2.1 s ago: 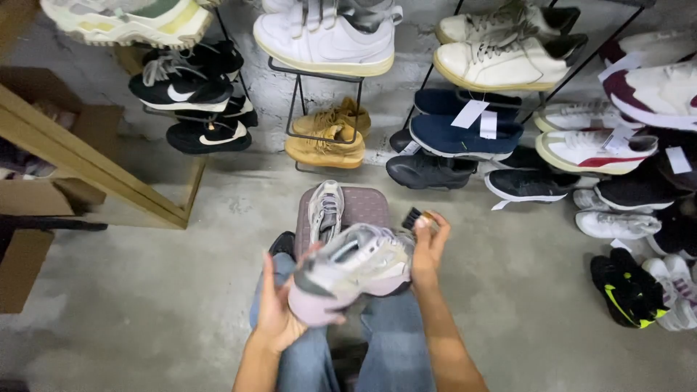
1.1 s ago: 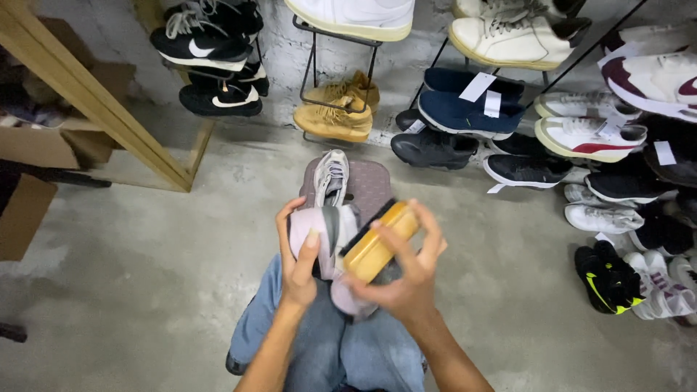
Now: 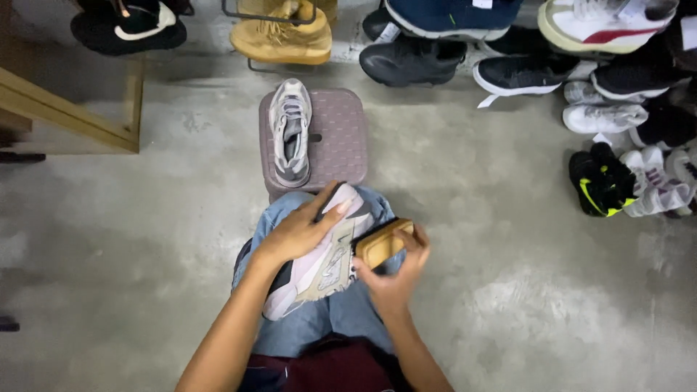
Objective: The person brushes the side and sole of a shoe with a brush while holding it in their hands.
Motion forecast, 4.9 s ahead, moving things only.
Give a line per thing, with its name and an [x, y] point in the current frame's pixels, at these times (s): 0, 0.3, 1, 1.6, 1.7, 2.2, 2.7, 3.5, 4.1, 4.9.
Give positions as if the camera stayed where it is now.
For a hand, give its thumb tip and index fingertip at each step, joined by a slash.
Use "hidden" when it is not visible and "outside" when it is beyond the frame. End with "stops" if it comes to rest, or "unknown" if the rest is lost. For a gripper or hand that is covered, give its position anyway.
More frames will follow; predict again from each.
pink and beige sneaker: [320, 255] [318, 256] [313, 248] [305, 249] [304, 249] [304, 251] [309, 250] stops
wooden shoe brush: [382, 243] [371, 235] [378, 229] [375, 221] [366, 228] [370, 221] [366, 227] [369, 243] [369, 243] [357, 243]
left hand: [345, 206]/[336, 183] [339, 210]/[332, 185] [328, 210]/[322, 185] [319, 204]/[316, 186] [317, 201]/[314, 187] [320, 203]/[312, 191] [326, 202]/[316, 189] [338, 213]/[332, 193] stops
right hand: [349, 260]/[398, 232] [336, 254]/[383, 223] [352, 231]/[392, 219] [351, 224]/[387, 211] [335, 237]/[377, 215] [338, 224]/[383, 207] [342, 233]/[380, 215] [338, 249]/[383, 227] [345, 246]/[386, 229] [318, 260]/[372, 231]

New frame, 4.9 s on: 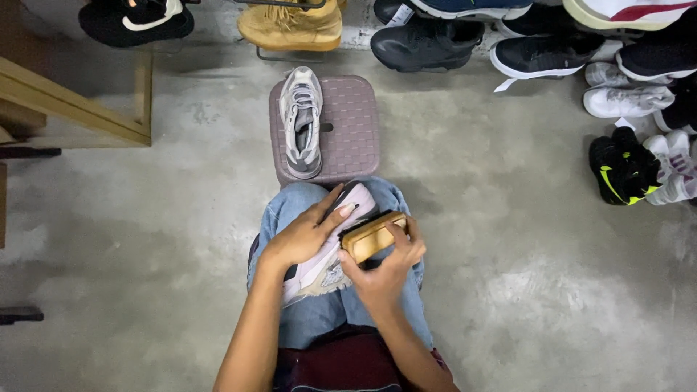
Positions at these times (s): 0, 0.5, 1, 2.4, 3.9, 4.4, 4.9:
pink and beige sneaker: [327, 248] [332, 247] [345, 250] [346, 208] stops
wooden shoe brush: [374, 236] [397, 221] [394, 228] [390, 212] [418, 206] [399, 207] [416, 207]
left hand: [353, 205]/[347, 186] [349, 202]/[341, 183] [359, 198]/[356, 177] [368, 174]/[341, 182] stops
right hand: [335, 253]/[390, 224] [373, 220]/[414, 206] [359, 251]/[411, 207] [354, 224]/[412, 206] [385, 203]/[432, 202] [364, 211]/[419, 198] [387, 205]/[431, 203]

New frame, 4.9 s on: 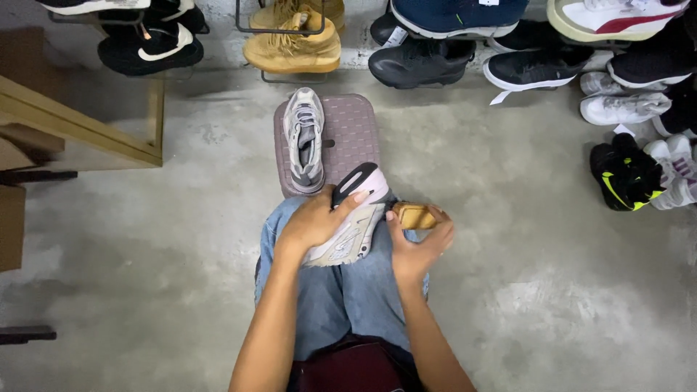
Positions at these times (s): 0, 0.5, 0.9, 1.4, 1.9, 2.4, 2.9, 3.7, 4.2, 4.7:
wooden shoe brush: [414, 216] [393, 218] [386, 220] [403, 214] [389, 218] [394, 215] [404, 215] [391, 215] [385, 216] [401, 210]
right hand: [385, 214]/[428, 211] [359, 224]/[408, 212] [348, 233]/[397, 213] [372, 217]/[418, 206] [362, 222]/[414, 210] [367, 222]/[418, 210] [380, 212]/[421, 208] [356, 224]/[403, 211] [348, 230]/[400, 206] [375, 213]/[418, 204]

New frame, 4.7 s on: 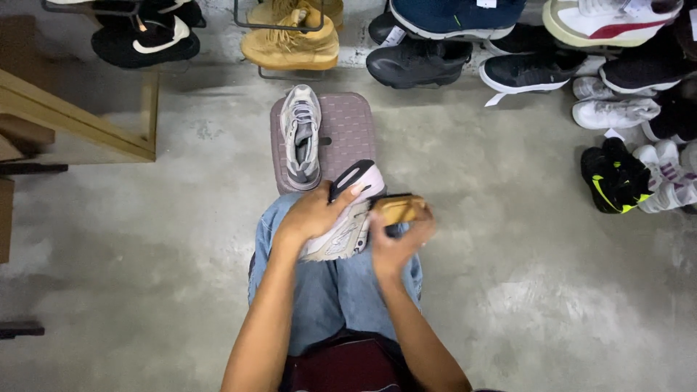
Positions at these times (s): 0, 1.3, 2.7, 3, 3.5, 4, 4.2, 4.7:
pink and beige sneaker: [342, 218] [331, 215] [319, 211] [325, 219] [328, 208] [301, 200] [309, 189] [299, 207]
wooden shoe brush: [397, 209] [403, 200] [393, 201] [408, 227] [379, 214] [379, 184] [362, 186] [382, 190]
left hand: [358, 185]/[336, 192] [317, 234]/[322, 193] [314, 224]/[308, 208] [336, 239]/[320, 218] [341, 230]/[340, 222] [319, 217]/[310, 202] [329, 210]/[324, 201] [336, 228]/[311, 206]
right hand: [372, 211]/[414, 203] [394, 200]/[422, 194] [379, 212]/[414, 197] [390, 222]/[427, 220] [348, 219]/[405, 200] [353, 189]/[397, 173] [329, 202]/[384, 165] [367, 190]/[405, 180]

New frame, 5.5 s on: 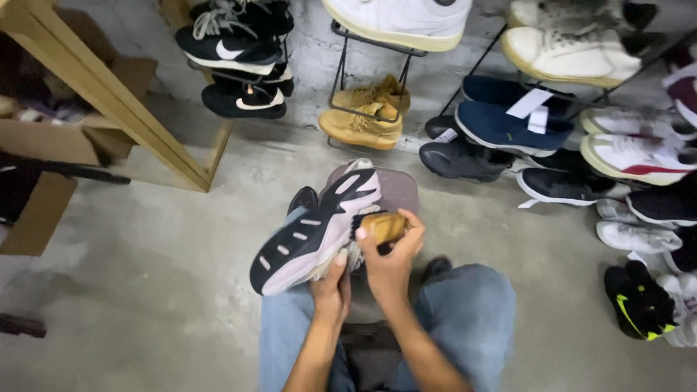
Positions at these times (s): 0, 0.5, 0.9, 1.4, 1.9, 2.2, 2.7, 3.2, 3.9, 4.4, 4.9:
pink and beige sneaker: [318, 231] [342, 147] [352, 128] [357, 122] [348, 128] [343, 128] [340, 126] [343, 126] [342, 126] [344, 130] [355, 132]
wooden shoe brush: [380, 226] [412, 157] [410, 145] [417, 144] [412, 144] [403, 147] [407, 147] [400, 139] [404, 140] stops
left hand: [349, 248]/[327, 227] [342, 154]/[326, 151] [368, 129]/[341, 126] [363, 122]/[348, 118] [342, 127]/[343, 126] [337, 128]/[340, 126] [335, 126]/[338, 126] [333, 125]/[337, 125] [335, 127]/[340, 127] [352, 135]/[341, 128] [371, 139]/[352, 129]
right hand: [360, 234]/[403, 211] [399, 154]/[422, 151] [403, 140]/[419, 143] [407, 134]/[433, 148] [393, 143]/[430, 140] [380, 146]/[421, 143] [393, 136]/[424, 144] [378, 140]/[418, 136] [383, 139]/[421, 138] [403, 134]/[426, 144] [396, 134]/[424, 141]

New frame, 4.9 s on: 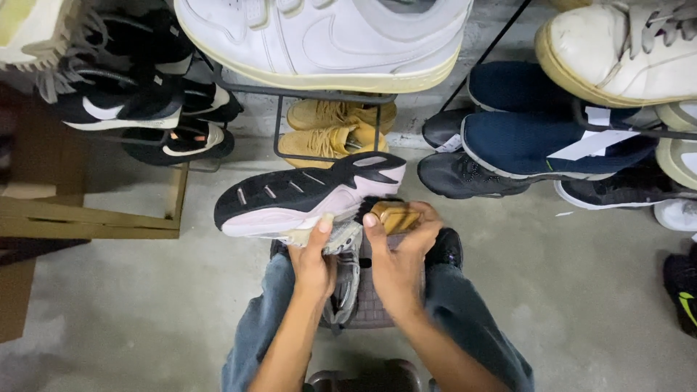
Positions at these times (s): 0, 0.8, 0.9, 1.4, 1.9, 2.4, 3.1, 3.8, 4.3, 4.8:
wooden shoe brush: [390, 216] [390, 211] [394, 210] [383, 214] [369, 224] [357, 243] [356, 249] [353, 245] [365, 237] [344, 247]
left hand: [335, 214]/[310, 192] [320, 213]/[302, 193] [321, 212]/[303, 191] [312, 218]/[303, 205] [321, 212]/[295, 194] [311, 210]/[297, 199] [291, 216]/[309, 202] [295, 216]/[322, 202] [304, 224]/[315, 203] [299, 222]/[335, 205]
right hand: [369, 212]/[415, 204] [357, 224]/[416, 203] [361, 220]/[417, 203] [343, 232]/[409, 203] [342, 262]/[385, 213] [339, 291]/[362, 235] [336, 300]/[365, 235] [330, 293]/[366, 239] [347, 285]/[382, 221] [314, 298]/[361, 235]

